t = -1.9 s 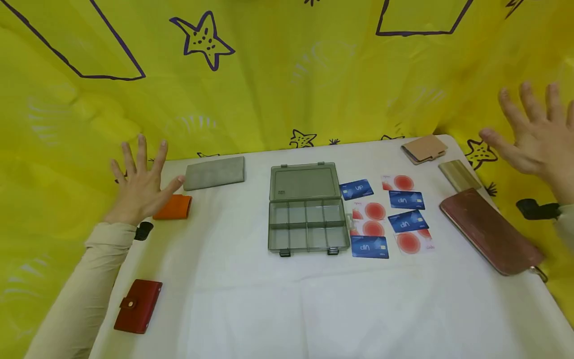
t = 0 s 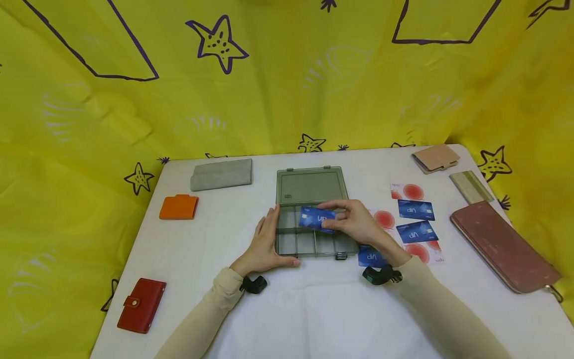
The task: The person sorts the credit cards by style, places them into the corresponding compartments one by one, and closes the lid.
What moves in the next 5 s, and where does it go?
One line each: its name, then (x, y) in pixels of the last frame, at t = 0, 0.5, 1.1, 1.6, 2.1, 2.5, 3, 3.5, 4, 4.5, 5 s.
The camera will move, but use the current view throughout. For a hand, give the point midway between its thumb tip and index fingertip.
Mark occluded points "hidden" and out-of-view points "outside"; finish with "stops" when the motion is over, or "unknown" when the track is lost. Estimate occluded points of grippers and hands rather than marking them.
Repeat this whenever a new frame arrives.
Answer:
blue VIP card: (317, 219) (299, 237) (298, 246) (298, 246) (298, 246) (298, 246) (298, 246) (298, 246) hidden hidden hidden
blue VIP card: (415, 209) (415, 209) (415, 209) (415, 209) (421, 211) (427, 212) (425, 188) (348, 209) (301, 238) (300, 245) (300, 245)
right hand: (325, 218) (304, 233) (335, 218) (425, 205) (422, 208) (428, 208) (432, 183) (358, 211) (307, 240) (341, 225) (425, 227)

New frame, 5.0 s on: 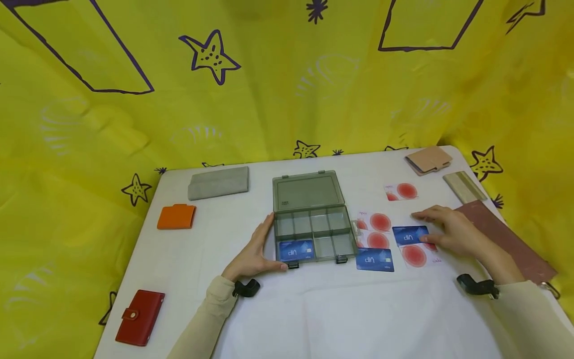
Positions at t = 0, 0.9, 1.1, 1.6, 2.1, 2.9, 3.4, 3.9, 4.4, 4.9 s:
blue VIP card: (411, 235) (413, 214) (389, 209) (330, 220) (301, 245) (297, 250) (297, 250) (297, 250) (297, 250) hidden
blue VIP card: (375, 259) (375, 259) (375, 259) (375, 259) (375, 259) (375, 259) (376, 261) (383, 231) (315, 234) (296, 249)
right hand: (420, 228) (422, 212) (397, 206) (340, 225) (310, 248) (378, 255) (385, 264) (395, 229) (330, 236) (311, 250)

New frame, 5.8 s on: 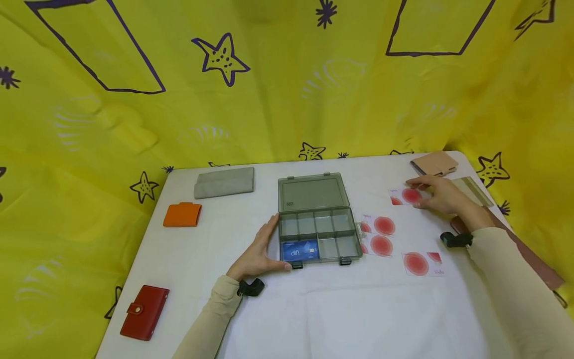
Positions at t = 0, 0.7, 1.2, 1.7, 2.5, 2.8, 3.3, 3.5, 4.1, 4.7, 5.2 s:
white card with red circle: (406, 196) (410, 196) (384, 197) (338, 242) (337, 248) (337, 248) (337, 248) (337, 248) (337, 248) hidden hidden
white card with red circle: (378, 225) (378, 225) (378, 225) (378, 225) (378, 224) (379, 223) (384, 215) (382, 210) (341, 234) (337, 251) (337, 251)
right hand: (415, 194) (418, 194) (393, 198) (349, 247) (386, 223) (387, 225) (392, 215) (393, 207) (355, 236) (372, 230) (386, 247)

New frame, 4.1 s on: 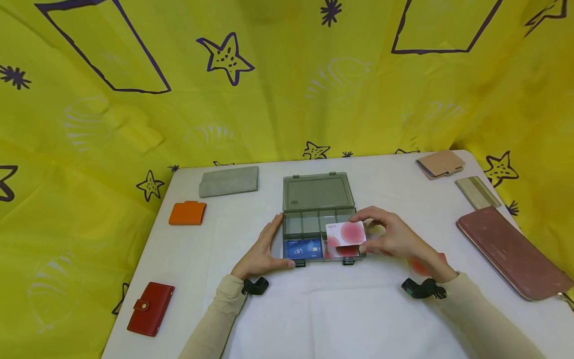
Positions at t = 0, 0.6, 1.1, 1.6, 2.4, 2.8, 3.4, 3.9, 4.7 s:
white card with red circle: (345, 233) (341, 250) (341, 250) (341, 250) (341, 250) (341, 250) hidden hidden hidden
white card with red circle: (382, 245) (382, 245) (383, 244) (389, 224) (343, 236) (340, 239) (341, 248) stops
white card with red circle: (424, 265) (424, 265) (424, 265) (424, 265) (424, 265) (424, 265) (424, 265) (430, 263) (391, 219)
right hand: (360, 236) (376, 230) (391, 247) (400, 223) (357, 237) (353, 242) (421, 245) (442, 267) (406, 222)

